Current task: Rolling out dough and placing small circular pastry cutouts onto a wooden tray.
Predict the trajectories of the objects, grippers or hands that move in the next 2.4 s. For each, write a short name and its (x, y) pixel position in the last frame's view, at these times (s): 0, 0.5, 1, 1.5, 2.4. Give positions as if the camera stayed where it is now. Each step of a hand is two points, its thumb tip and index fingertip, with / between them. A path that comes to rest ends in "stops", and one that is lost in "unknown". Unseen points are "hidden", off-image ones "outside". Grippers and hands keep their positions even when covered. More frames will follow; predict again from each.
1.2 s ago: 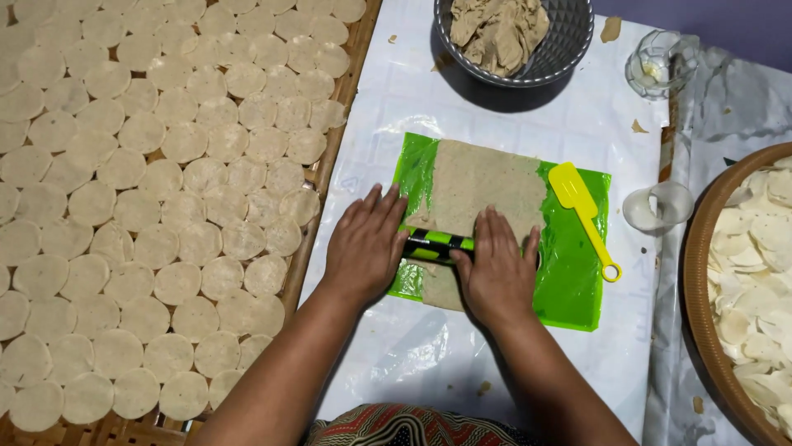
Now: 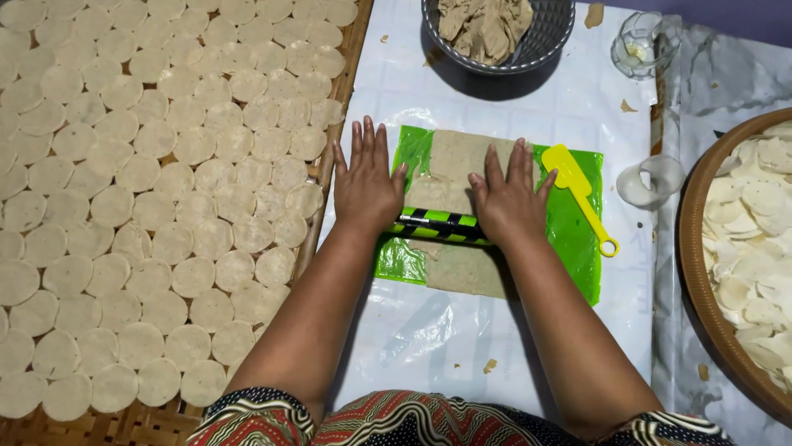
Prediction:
green and black striped rolling pin: (443, 227) (431, 278) (442, 192) (456, 146) (459, 188)
left hand: (405, 163)/(382, 127) (385, 284)/(388, 254) (407, 180)/(393, 146) (409, 125)/(394, 95) (420, 149)/(416, 116)
right hand: (471, 172)/(491, 148) (471, 301)/(466, 259) (446, 201)/(480, 167) (459, 158)/(481, 130) (483, 217)/(485, 183)

